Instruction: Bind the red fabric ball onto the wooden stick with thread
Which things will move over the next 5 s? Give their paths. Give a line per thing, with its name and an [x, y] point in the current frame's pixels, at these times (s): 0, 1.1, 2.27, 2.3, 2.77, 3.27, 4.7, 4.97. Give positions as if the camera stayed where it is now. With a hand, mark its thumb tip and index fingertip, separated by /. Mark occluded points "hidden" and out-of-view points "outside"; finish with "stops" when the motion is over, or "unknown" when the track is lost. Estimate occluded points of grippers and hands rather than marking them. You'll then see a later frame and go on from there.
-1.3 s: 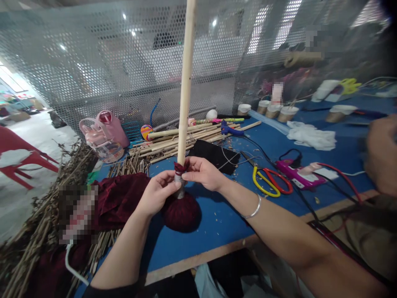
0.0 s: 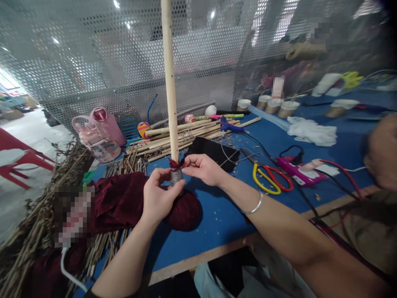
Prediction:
wooden stick with dark red fabric ball: [174, 142] [170, 143] [170, 140] [170, 140] [165, 140] [177, 142] [131, 140] [130, 140]
thin grey thread: [228, 158] [227, 159] [229, 157] [229, 157] [229, 160] [232, 161] [197, 185] [245, 203]
left hand: [183, 181]/[172, 174] [179, 180]/[170, 175] [178, 179]/[174, 169] [178, 178]/[174, 169] [177, 178]/[172, 171] [181, 181]/[176, 165] [150, 175]/[154, 182] [150, 176]/[154, 183]
right hand: [181, 171]/[186, 171] [176, 175]/[181, 177] [179, 171]/[182, 174] [179, 171]/[182, 173] [180, 172]/[181, 172] [182, 173]/[176, 166] [241, 200]/[213, 205] [210, 150]/[206, 153]

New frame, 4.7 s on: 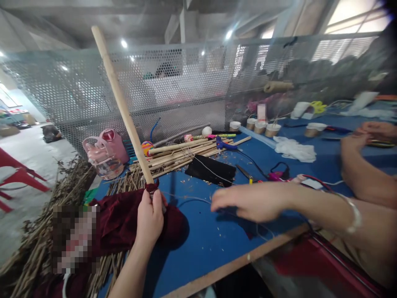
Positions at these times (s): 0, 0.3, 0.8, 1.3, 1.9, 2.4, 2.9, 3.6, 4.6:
wooden stick with dark red fabric ball: [142, 159] [142, 159] [148, 165] [145, 164] [148, 164] [167, 152] [169, 156] [165, 159] [165, 164]
thin grey thread: [202, 200] [246, 217] [216, 210] [217, 208] [237, 215] [218, 210] [224, 169] [220, 164] [218, 166]
left hand: [158, 192]/[161, 198] [159, 192]/[161, 199] [161, 194]/[164, 201] [160, 193]/[163, 202] [161, 193]/[163, 201] [178, 181]/[179, 187] [179, 182]/[179, 187] [176, 186]/[176, 190] [178, 195]/[168, 192]
right hand: [241, 213]/[217, 218] [209, 167]/[206, 170] [180, 150]/[184, 149] [172, 122]/[170, 127] [207, 148]/[206, 141] [181, 172]/[174, 179] [179, 201]/[178, 188] [180, 192]/[180, 193] [177, 190]/[178, 191]

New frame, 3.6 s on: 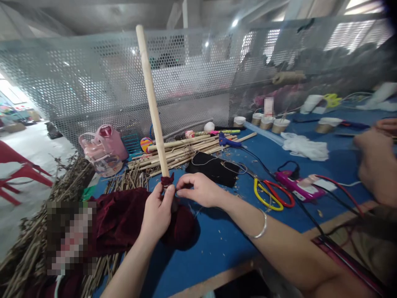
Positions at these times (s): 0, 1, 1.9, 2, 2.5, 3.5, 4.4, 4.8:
wooden stick with dark red fabric ball: [163, 157] [163, 163] [173, 159] [175, 157] [173, 162] [181, 162] [178, 163] [181, 158]
left hand: [174, 187]/[174, 191] [176, 196]/[166, 193] [190, 194]/[178, 185] [188, 194]/[178, 184] [185, 200]/[177, 191] [195, 200]/[181, 187] [187, 205]/[182, 198] [191, 195]/[178, 187]
right hand: [178, 194]/[178, 194] [175, 191]/[176, 192] [182, 187]/[178, 183] [183, 185]/[183, 185] [181, 190]/[183, 192] [181, 191]/[180, 187] [185, 196]/[180, 190] [181, 190]/[180, 185]

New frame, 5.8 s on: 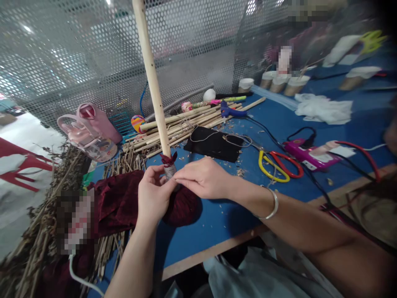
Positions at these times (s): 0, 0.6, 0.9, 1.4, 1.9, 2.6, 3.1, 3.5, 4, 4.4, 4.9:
wooden stick with dark red fabric ball: [164, 137] [164, 138] [166, 138] [186, 134] [163, 136] [162, 135] [167, 135] [165, 141] [163, 143] [170, 146] [171, 142]
left hand: [180, 177]/[166, 170] [181, 175]/[167, 169] [181, 177]/[168, 169] [190, 180]/[179, 165] [182, 173]/[177, 165] [178, 176]/[178, 167] [180, 179]/[181, 167] [189, 182]/[183, 173] [186, 185]/[183, 169] [190, 194]/[182, 162] [187, 184]/[171, 172]
right hand: [179, 180]/[177, 183] [182, 168]/[181, 173] [178, 169]/[176, 166] [180, 174]/[179, 164] [180, 168]/[183, 169] [185, 171]/[188, 171] [183, 172]/[184, 164] [178, 178]/[182, 171] [182, 177]/[186, 175] [181, 190]/[172, 177] [183, 175]/[183, 171]

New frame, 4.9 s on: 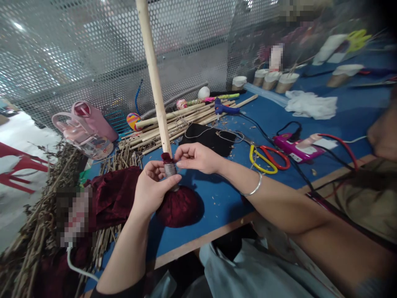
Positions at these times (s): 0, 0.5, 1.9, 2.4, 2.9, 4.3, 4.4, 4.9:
wooden stick with dark red fabric ball: [164, 137] [162, 135] [107, 139] [116, 142] [122, 143] [135, 136] stops
thin grey thread: [217, 132] [219, 131] hidden [204, 191] [208, 185] [201, 234] [201, 233] [197, 236]
left hand: [180, 176]/[165, 166] [179, 173]/[170, 167] [141, 162]/[140, 168] [145, 166]/[145, 171] [146, 165]/[146, 167] [163, 162]/[159, 158] [164, 162]/[160, 160] [161, 159]/[159, 158]

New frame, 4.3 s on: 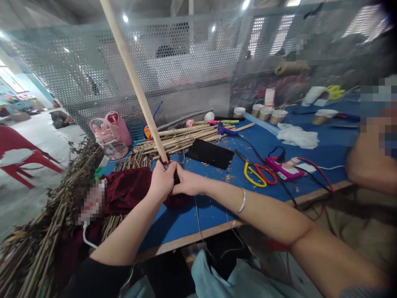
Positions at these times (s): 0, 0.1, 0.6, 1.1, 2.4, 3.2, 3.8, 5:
wooden stick with dark red fabric ball: [158, 141] [157, 141] [157, 142] [157, 140] [176, 142] [184, 136] [176, 136] [170, 140]
thin grey thread: [200, 223] [200, 223] [197, 224] [208, 207] [214, 199] [219, 198] [221, 194] [218, 193]
right hand: [171, 193]/[165, 167] [169, 194]/[166, 168] [177, 180]/[167, 161] [188, 155]/[182, 143] [177, 171]/[171, 167] [176, 167]/[177, 164] [180, 165]/[177, 161] [181, 164]/[183, 165]

